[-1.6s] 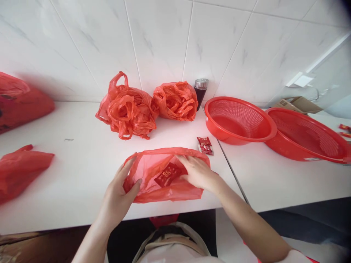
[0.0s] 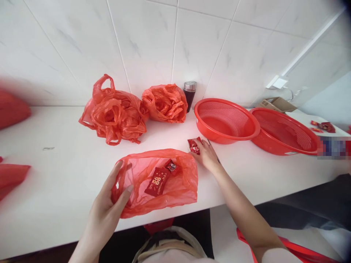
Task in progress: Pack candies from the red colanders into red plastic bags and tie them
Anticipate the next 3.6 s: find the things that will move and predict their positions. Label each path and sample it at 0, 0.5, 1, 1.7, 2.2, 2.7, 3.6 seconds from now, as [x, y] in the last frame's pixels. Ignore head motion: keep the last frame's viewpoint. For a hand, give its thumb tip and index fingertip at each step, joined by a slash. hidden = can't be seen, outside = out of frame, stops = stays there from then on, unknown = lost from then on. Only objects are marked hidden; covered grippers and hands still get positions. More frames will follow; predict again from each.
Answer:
red candy packet with gold print: [194, 143] [197, 133] [147, 173] [148, 176] [152, 175] [140, 172] hidden
red candy packet with white ends: [195, 150] [205, 146] [161, 185] [172, 184] [164, 190] [165, 181] [155, 181]
left hand: [131, 181]/[121, 161] [132, 179]/[124, 160] [142, 183]/[144, 176] [134, 182]/[137, 177] [138, 182]/[141, 176] [135, 183]/[135, 172] [141, 186]/[142, 182]
right hand: [192, 150]/[194, 140] [200, 147]/[199, 141] [158, 187]/[158, 185] [169, 166]/[173, 176] [164, 170]/[166, 181] [169, 165]/[165, 165] [163, 171]/[164, 179]

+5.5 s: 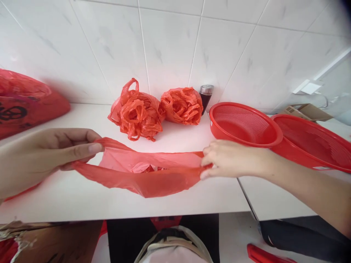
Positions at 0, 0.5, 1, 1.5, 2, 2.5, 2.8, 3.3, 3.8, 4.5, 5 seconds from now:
red plastic bag with candies: [151, 174] [151, 170] [154, 168] [156, 165] [148, 158] [169, 167] [170, 174] [167, 165] [172, 164] [172, 155] [172, 161]
right hand: [204, 176]/[212, 173] [221, 141]/[222, 146] [224, 120]/[218, 127] [153, 100]/[134, 95] [172, 130]/[170, 131] [166, 127]/[156, 127] [168, 146]/[162, 149] [189, 141]/[183, 143] [184, 139]/[179, 139] [183, 139]/[181, 140] [172, 149]/[174, 144]

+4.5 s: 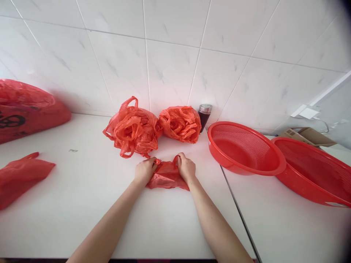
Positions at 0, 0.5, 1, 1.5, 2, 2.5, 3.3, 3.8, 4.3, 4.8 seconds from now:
red plastic bag with candies: [166, 175] [166, 184] [168, 180] [163, 193] [170, 199] [176, 191] [175, 192] [174, 185] [177, 195] [127, 192]
left hand: [158, 162]/[156, 167] [160, 169]/[165, 168] [159, 162]/[162, 164] [148, 178]/[152, 173] [164, 186]/[163, 191] [158, 184]/[164, 184] [168, 176]/[168, 174] [142, 174]/[143, 169] [170, 187]/[173, 184] [124, 179]/[128, 176]
right hand: [180, 158]/[178, 159] [166, 169]/[170, 163] [172, 164]/[175, 163] [168, 170]/[169, 168] [177, 163]/[175, 165] [199, 152]/[196, 155] [177, 170]/[178, 164] [185, 159]/[180, 169] [181, 165]/[176, 174] [173, 168]/[169, 173]

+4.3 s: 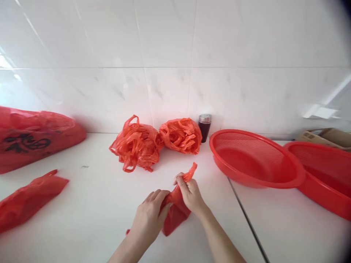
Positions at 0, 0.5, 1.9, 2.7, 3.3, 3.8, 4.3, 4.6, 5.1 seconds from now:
red plastic bag with candies: [175, 210] [112, 209] [11, 195] outside [13, 211] [16, 209] [10, 204] [6, 201] outside
filled red plastic bag: [30, 199] [30, 199] [30, 199] [30, 199] [30, 199] [30, 199] [0, 212] outside outside
left hand: [168, 201]/[172, 198] [122, 193]/[127, 189] [38, 199]/[40, 196] [6, 192]/outside [20, 202]/[7, 195] [16, 203]/[15, 201] unknown
right hand: [178, 177]/[174, 187] [172, 181]/[169, 186] [170, 180]/[170, 185] [170, 180]/[170, 184] [170, 180]/[171, 184] [170, 181]/[171, 184] [170, 181]/[171, 185] [170, 181]/[170, 185] [170, 179]/[168, 182]

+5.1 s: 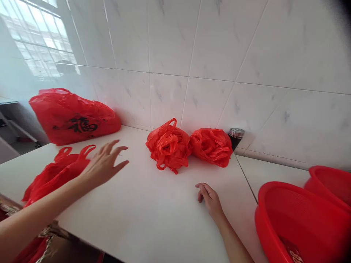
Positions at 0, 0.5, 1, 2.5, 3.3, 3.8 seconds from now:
thin translucent red plastic bag: hidden hidden [225, 143] [233, 128] [203, 197] [205, 228]
left hand: [126, 160]/[126, 149] [189, 189]/[201, 177] [214, 165]/[208, 146] [207, 166]/[214, 155] [174, 197]/[166, 210] [159, 201]/[164, 198]
right hand: [201, 185]/[196, 188] [224, 152]/[224, 145] [225, 150]/[221, 149] [239, 137]/[235, 132] [251, 183]/[246, 180] [209, 218]/[199, 221]

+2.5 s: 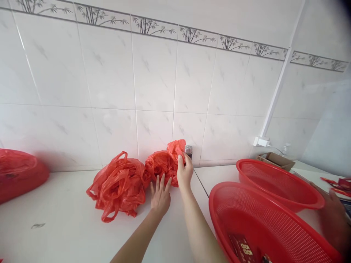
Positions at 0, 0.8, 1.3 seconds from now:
thin translucent red plastic bag: [177, 151] [154, 238] outside
left hand: [167, 193]/[170, 179] [123, 257]/outside outside
right hand: [181, 158]/[180, 153] [189, 200]/[187, 198] outside

